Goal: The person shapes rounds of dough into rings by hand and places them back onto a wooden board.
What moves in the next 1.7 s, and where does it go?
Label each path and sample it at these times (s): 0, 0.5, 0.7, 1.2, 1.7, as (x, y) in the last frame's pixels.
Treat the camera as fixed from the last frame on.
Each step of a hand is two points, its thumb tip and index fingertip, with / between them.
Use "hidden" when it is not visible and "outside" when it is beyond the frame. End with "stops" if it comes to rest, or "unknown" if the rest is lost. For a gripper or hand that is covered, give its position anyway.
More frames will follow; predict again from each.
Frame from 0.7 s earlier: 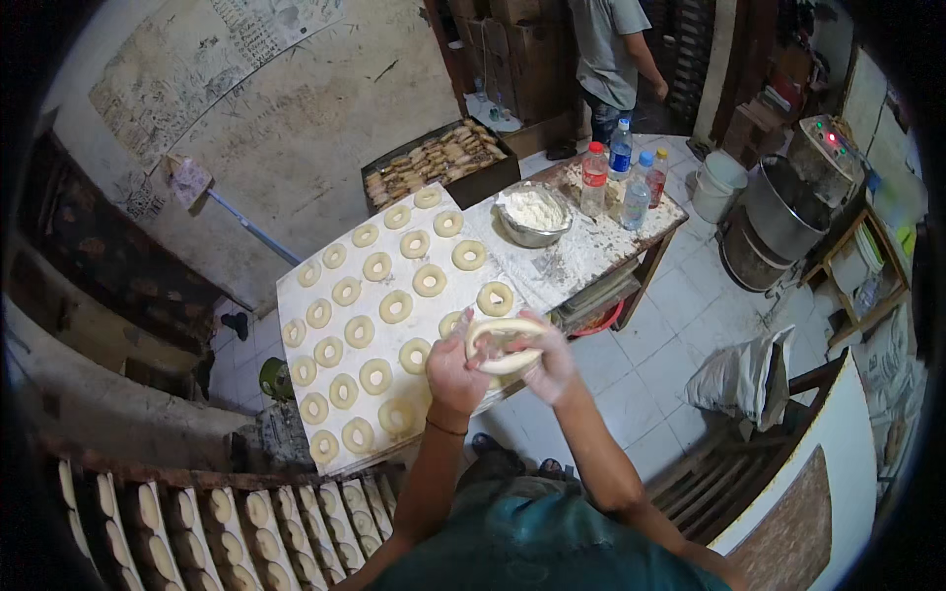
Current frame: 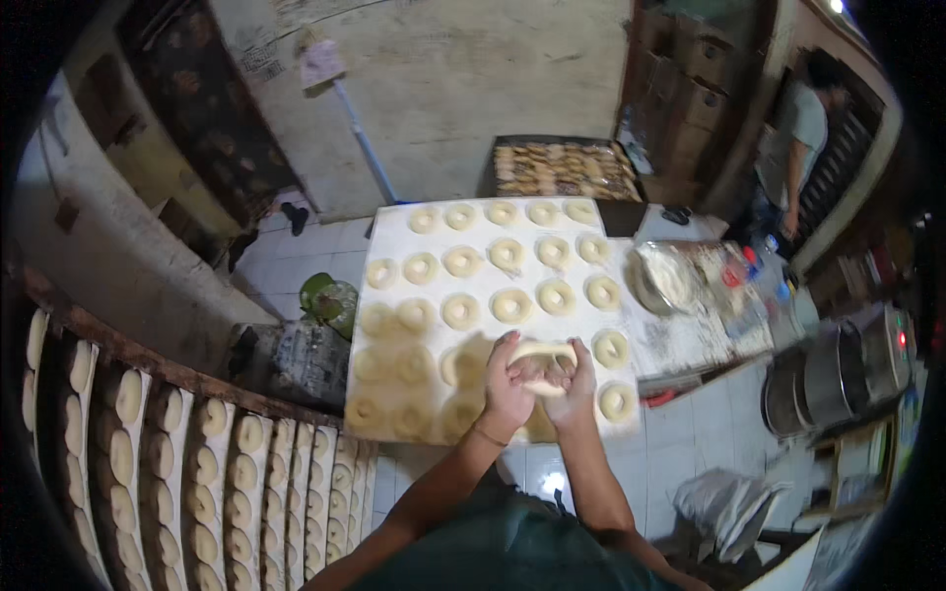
raw dough ring: (541, 368) (390, 241) (388, 225) stops
left hand: (505, 340)/(518, 334) (374, 237)/(380, 233) (385, 223)/(382, 220) (345, 340)/(346, 336) (348, 327)/(368, 331)
right hand: (588, 342)/(580, 341) (404, 227)/(400, 232) (422, 204)/(427, 200) (650, 346)/(641, 350) (653, 309)/(625, 331)

